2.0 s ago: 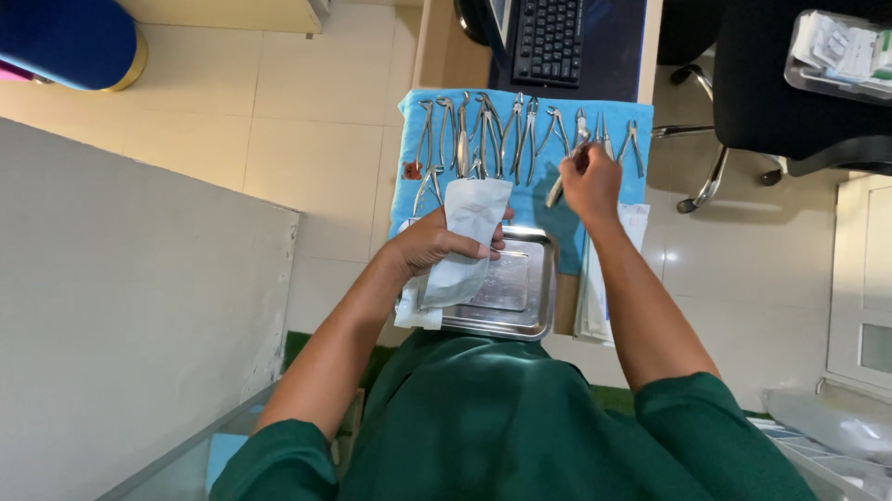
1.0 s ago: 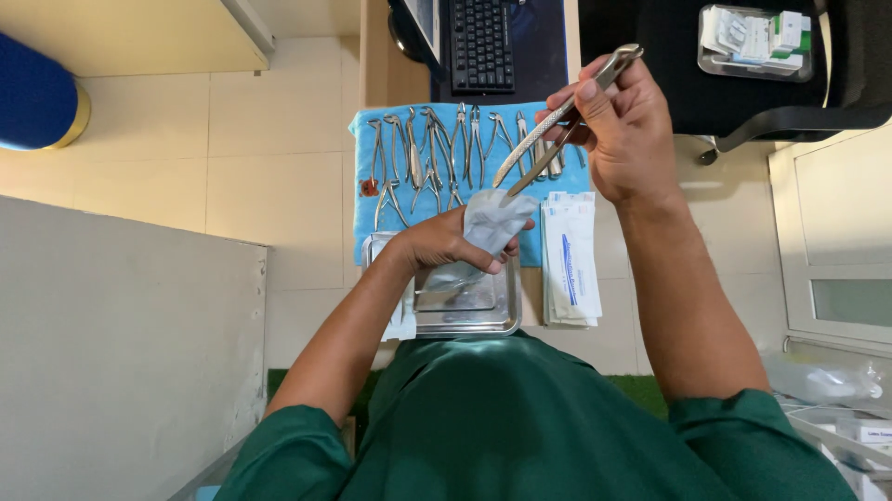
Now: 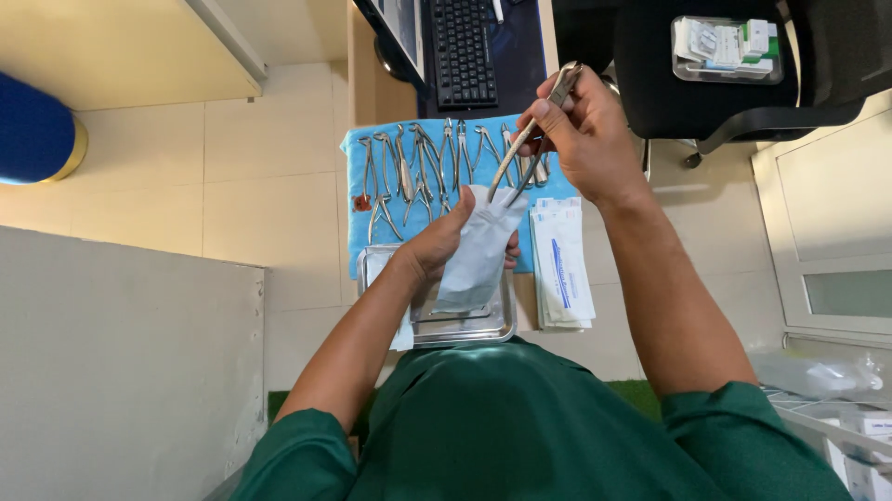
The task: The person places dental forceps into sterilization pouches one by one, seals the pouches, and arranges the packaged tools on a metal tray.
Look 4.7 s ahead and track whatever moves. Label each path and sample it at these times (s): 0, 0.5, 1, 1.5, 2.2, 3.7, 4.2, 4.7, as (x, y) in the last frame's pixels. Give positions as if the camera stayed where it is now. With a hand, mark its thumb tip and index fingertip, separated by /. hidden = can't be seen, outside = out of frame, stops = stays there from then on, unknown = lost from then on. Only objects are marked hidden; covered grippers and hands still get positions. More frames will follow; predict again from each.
long steel dental forceps: (537, 135) (511, 155) (501, 181) (496, 207) (502, 225) (504, 201) (515, 173) (506, 175)
white sterilization pouch: (479, 250) (490, 249) (489, 241) (490, 241) (505, 211) (511, 181) (520, 156) (516, 160)
left hand: (465, 186)/(517, 219) (477, 166)/(531, 202) (481, 157)/(534, 179) (480, 150)/(531, 173) (470, 162)/(537, 200) (511, 140)/(510, 145) (502, 123)/(511, 124) (496, 115)/(501, 112)
right hand: (537, 101)/(542, 96) (509, 119)/(518, 84) (512, 129)/(515, 118) (512, 159)/(508, 145) (522, 146)/(529, 145) (533, 129)/(533, 120) (551, 110)/(544, 114) (557, 114)/(558, 116)

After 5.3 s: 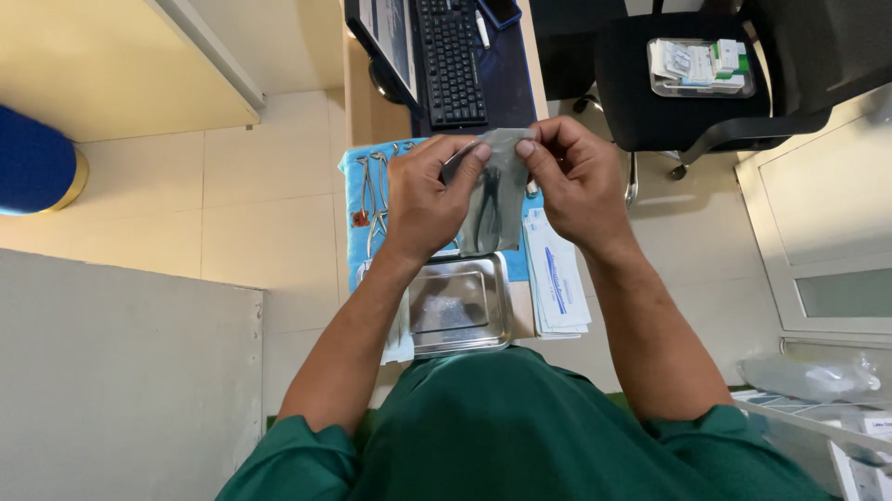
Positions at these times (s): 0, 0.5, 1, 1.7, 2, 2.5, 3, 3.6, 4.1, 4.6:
long steel dental forceps: (489, 206) (448, 253) (421, 306) (410, 305) (407, 304) (408, 302) (410, 302) (413, 298) (434, 293) (434, 293)
white sterilization pouch: (492, 192) (444, 241) (414, 296) (404, 300) (401, 301) (403, 300) (407, 300) (410, 296) (434, 298) (434, 298)
sterilization pouch containing forceps: (399, 327) (399, 327) (380, 312) (377, 300) (376, 302) (376, 301) (376, 301) (375, 297) (381, 292) (395, 294)
white sterilization pouch: (557, 276) (557, 276) (557, 276) (557, 276) (557, 276) (557, 276) (557, 276) (557, 276) (557, 276) (574, 257)
left hand: (485, 148)/(482, 148) (460, 174)/(457, 170) (381, 241)/(378, 241) (414, 323)/(415, 299) (415, 325)/(415, 294) (411, 327)/(409, 295) (398, 327)/(389, 298) (397, 326)/(395, 298) (413, 316)/(408, 292) (485, 289)/(485, 274)
right hand: (521, 146)/(521, 150) (471, 222)/(467, 191) (428, 314)/(424, 314) (426, 317)/(446, 310) (426, 312)/(446, 304) (434, 304)/(445, 303) (430, 313)/(445, 315) (425, 313)/(439, 311) (483, 284)/(488, 283) (568, 270)/(587, 267)

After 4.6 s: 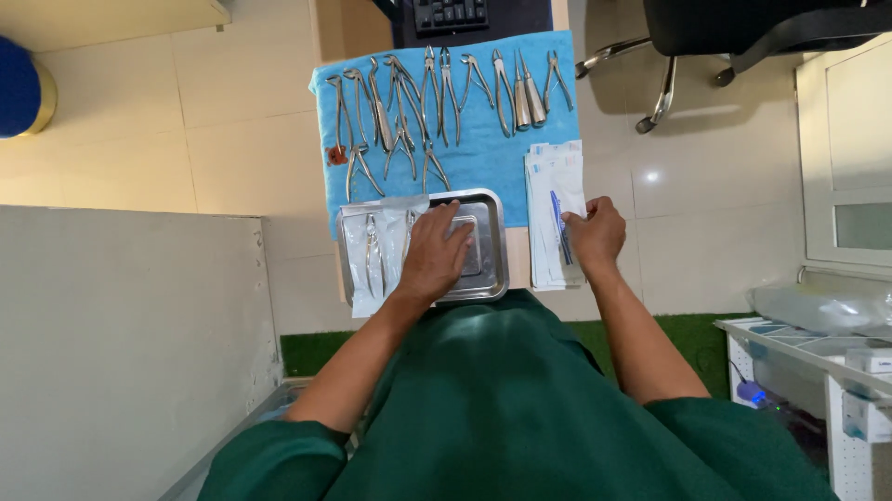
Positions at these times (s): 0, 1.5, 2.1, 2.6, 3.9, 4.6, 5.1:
white sterilization pouch: (563, 216) (481, 219) (473, 218) (460, 222) (465, 197) (477, 169) (448, 228)
left hand: (468, 243)/(469, 225) (476, 167)/(487, 154) (469, 154)/(481, 136) (473, 161)/(482, 137) (489, 171)/(484, 117) (482, 178)/(489, 120) (473, 244)/(466, 130)
right hand: (565, 217)/(587, 213) (524, 137)/(518, 142) (535, 112)/(526, 126) (500, 140)/(494, 120) (509, 146)/(514, 142) (487, 184)/(491, 167) (478, 221)/(475, 214)

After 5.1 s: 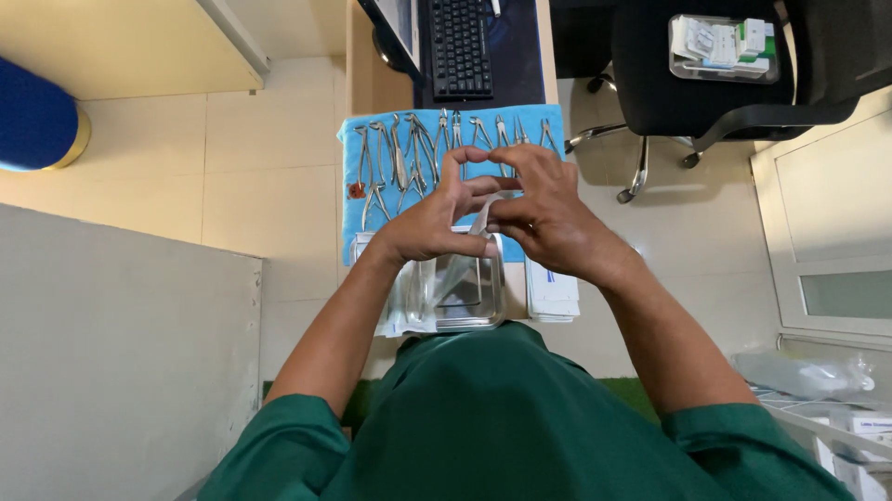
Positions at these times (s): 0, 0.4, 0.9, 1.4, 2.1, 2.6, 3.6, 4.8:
white sterilization pouch: (467, 244) (459, 231) (439, 270) (420, 280) (338, 289) (352, 280) (432, 236) (442, 249)
short steel dental forceps: hidden hidden (428, 203) (428, 203) (431, 207) (445, 181) (472, 131) (488, 147)
left hand: (493, 251)/(489, 159) (483, 244)/(508, 186) (479, 256)/(499, 223) (443, 268)/(454, 248) (337, 265)/(350, 236) (355, 255)/(369, 226) (452, 246)/(470, 211) (458, 205)/(476, 185)
right hand: (497, 233)/(495, 227) (489, 223)/(506, 221) (483, 248)/(483, 243) (454, 205)/(451, 205) (421, 219)/(442, 206) (437, 182)/(453, 181) (467, 119)/(475, 121) (482, 128)/(500, 104)

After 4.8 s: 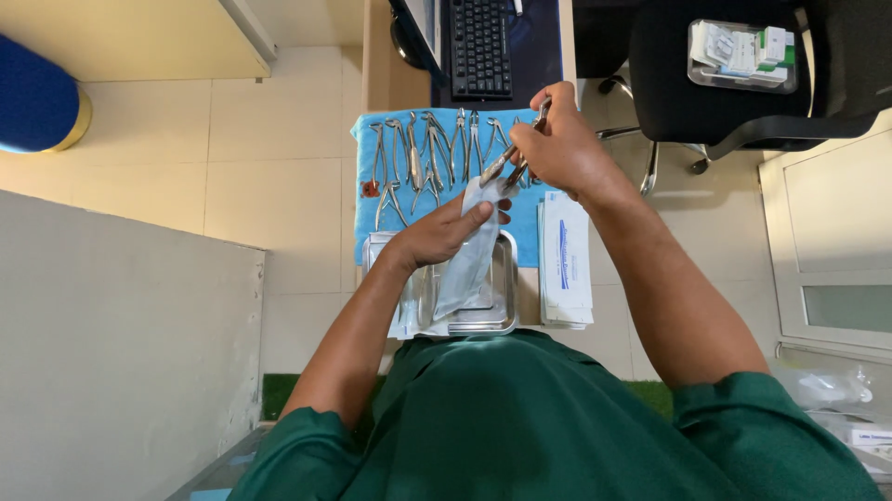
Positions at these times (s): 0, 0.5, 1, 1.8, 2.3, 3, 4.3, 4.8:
white sterilization pouch: (468, 248) (462, 249) (472, 247) (479, 208) (473, 176) (462, 174) (491, 255) (500, 278)
short steel dental forceps: (520, 147) (512, 149) (523, 136) (535, 112) (544, 104) (555, 104) (531, 156) (548, 172)
left hand: (489, 204)/(504, 185) (493, 202)/(499, 166) (482, 189)/(502, 175) (495, 185)/(476, 128) (478, 169)/(463, 120) (475, 167)/(464, 134) (497, 205)/(499, 176) (498, 215)/(527, 201)
right hand: (517, 128)/(536, 105) (507, 147)/(511, 114) (523, 112)/(536, 95) (509, 116)/(561, 71) (538, 98)/(576, 54) (533, 110)/(583, 56) (514, 156)/(560, 108) (529, 177)/(571, 125)

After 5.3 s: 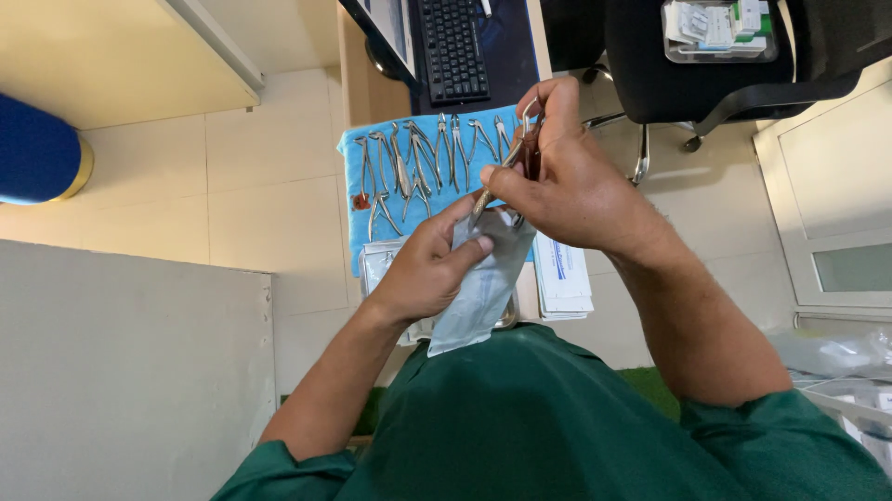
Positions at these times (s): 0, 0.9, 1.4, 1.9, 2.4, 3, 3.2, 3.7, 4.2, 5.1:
white sterilization pouch: (481, 281) (485, 281) (477, 282) (475, 287) (465, 281) (466, 273) (459, 271) (464, 267) (472, 267) (480, 260)
short steel dental forceps: (511, 164) (512, 152) (512, 151) (508, 171) (500, 162) (495, 148) (497, 150) (498, 160) (509, 166) (522, 163)
left hand: (491, 245)/(506, 194) (498, 241)/(500, 174) (497, 231)/(499, 172) (476, 193)/(507, 174) (474, 192)/(497, 175) (467, 180)/(485, 166) (466, 181)/(486, 167) (473, 192)/(491, 165) (472, 191)/(483, 177) (477, 196)/(491, 174)
right hand: (491, 170)/(525, 115) (493, 165)/(520, 101) (496, 159)/(519, 96) (491, 182)/(507, 129) (493, 178)/(499, 110) (510, 202)/(503, 102) (510, 202)/(531, 84) (514, 213)/(515, 103) (519, 216)/(524, 106) (526, 203)/(530, 119)

